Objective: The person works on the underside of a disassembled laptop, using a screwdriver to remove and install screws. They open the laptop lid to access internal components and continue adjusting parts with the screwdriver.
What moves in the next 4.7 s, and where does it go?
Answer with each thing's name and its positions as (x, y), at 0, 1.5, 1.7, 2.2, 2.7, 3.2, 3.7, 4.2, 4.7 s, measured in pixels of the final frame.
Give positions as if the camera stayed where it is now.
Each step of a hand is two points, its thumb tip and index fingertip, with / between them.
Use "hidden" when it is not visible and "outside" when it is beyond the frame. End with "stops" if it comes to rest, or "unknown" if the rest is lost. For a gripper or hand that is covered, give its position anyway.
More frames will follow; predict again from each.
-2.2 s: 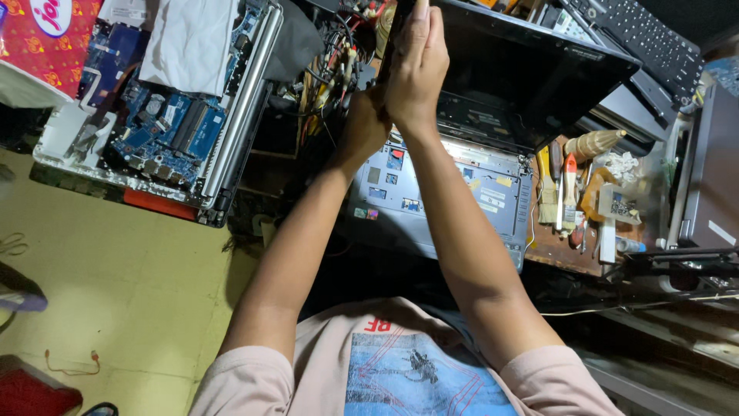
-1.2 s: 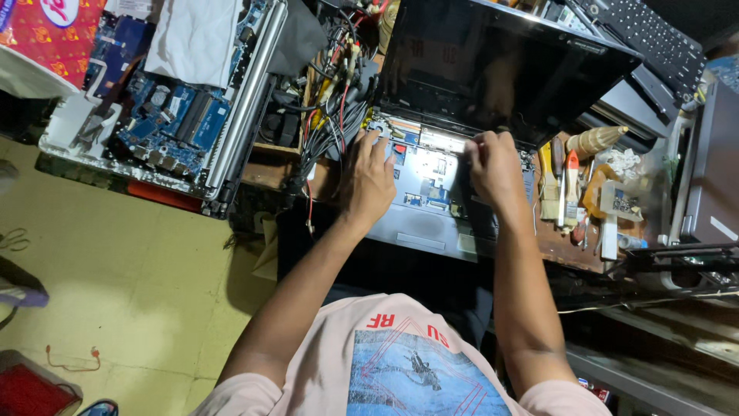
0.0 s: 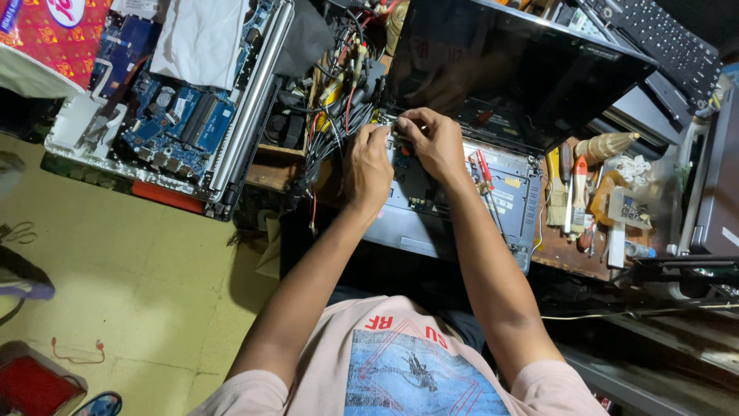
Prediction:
right hand: (402, 117)/(400, 115) (402, 126)/(403, 126) (402, 128)/(401, 127) (403, 126)/(403, 127) (403, 127)/(403, 127) (410, 124)/(407, 123) (406, 135)/(402, 128) stops

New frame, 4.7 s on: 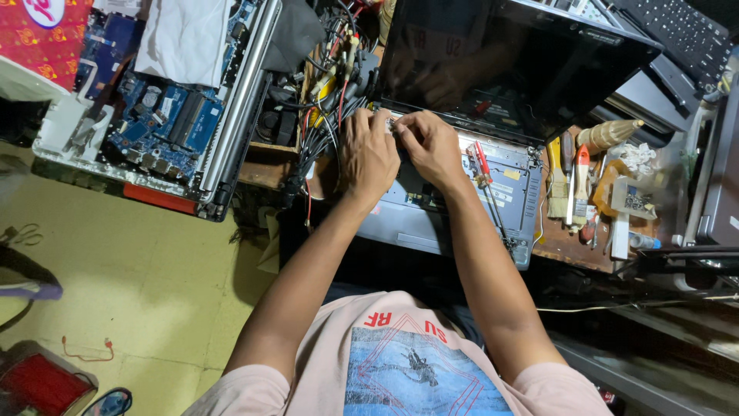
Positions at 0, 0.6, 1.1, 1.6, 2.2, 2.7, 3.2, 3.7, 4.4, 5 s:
left hand: (382, 133)/(390, 120) (371, 136)/(384, 118) (380, 138)/(394, 125) (382, 139)/(393, 129) (382, 137)/(394, 131) (383, 137)/(391, 131) (388, 133)/(391, 130) (391, 137)/(401, 128) (480, 185)/(466, 192) (472, 187)/(465, 189)
right hand: (400, 127)/(397, 124) (394, 133)/(401, 125) (409, 126)/(409, 119) (406, 128)/(407, 123) (416, 127)/(412, 122) (414, 130)/(411, 127) (412, 129)/(410, 125) (423, 126)/(420, 124) (502, 175)/(495, 174) (543, 163)/(532, 161)

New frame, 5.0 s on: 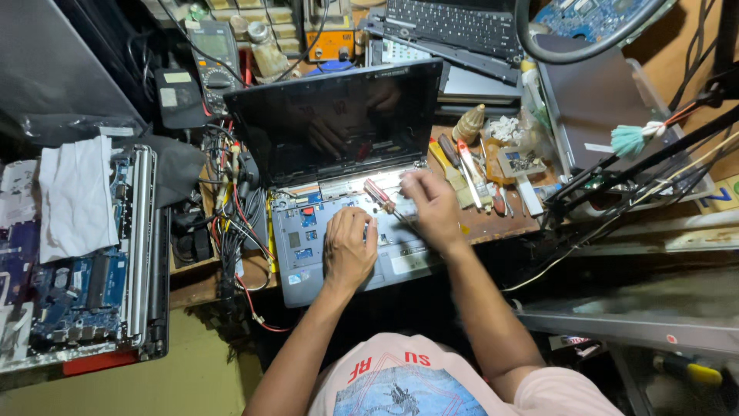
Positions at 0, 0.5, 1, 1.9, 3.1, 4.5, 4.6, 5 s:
long grey plastic hinge cover strip: (456, 54) (456, 54) (451, 38) (340, 193) (317, 203) (304, 206) stops
left hand: (372, 221)/(369, 225) (438, 176)/(441, 171) (448, 176)/(452, 171) (320, 199)/(322, 193) (288, 211)/(285, 198) stops
right hand: (406, 179)/(400, 181) (472, 51)/(471, 47) (457, 61)/(459, 41) (398, 194)/(400, 177) (374, 186)/(363, 181) (369, 193)/(353, 183) (362, 193)/(351, 184) (377, 181)/(369, 161)

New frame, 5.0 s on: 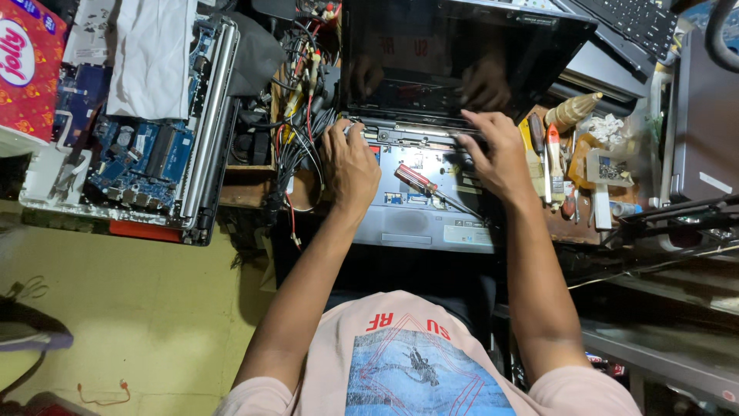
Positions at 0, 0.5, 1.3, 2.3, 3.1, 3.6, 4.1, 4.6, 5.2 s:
thin white wire: hidden hidden (516, 178) (521, 169) (522, 170) (529, 166) (516, 161) (509, 156) (502, 175)
left hand: (357, 142)/(361, 128) (392, 149)/(395, 141) (393, 149)/(398, 137) (442, 146)/(444, 137) (441, 139)/(443, 138) (450, 133)/(448, 130) stops
right hand: (462, 138)/(462, 114) (502, 154)/(511, 140) (521, 149)/(522, 143) (524, 159)/(525, 153) (525, 160)/(525, 153) (534, 151)/(537, 149) (511, 159)/(513, 156) (508, 152)/(514, 156) (506, 155)/(506, 154)

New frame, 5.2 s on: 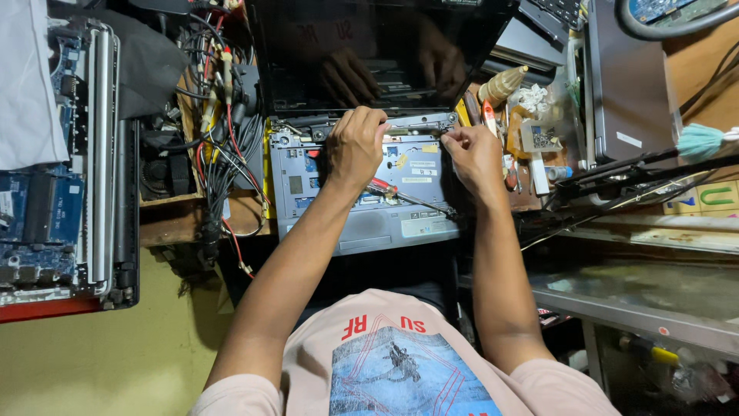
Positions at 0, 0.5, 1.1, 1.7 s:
thin white wire: (447, 159) (445, 154) (441, 153) (454, 175)

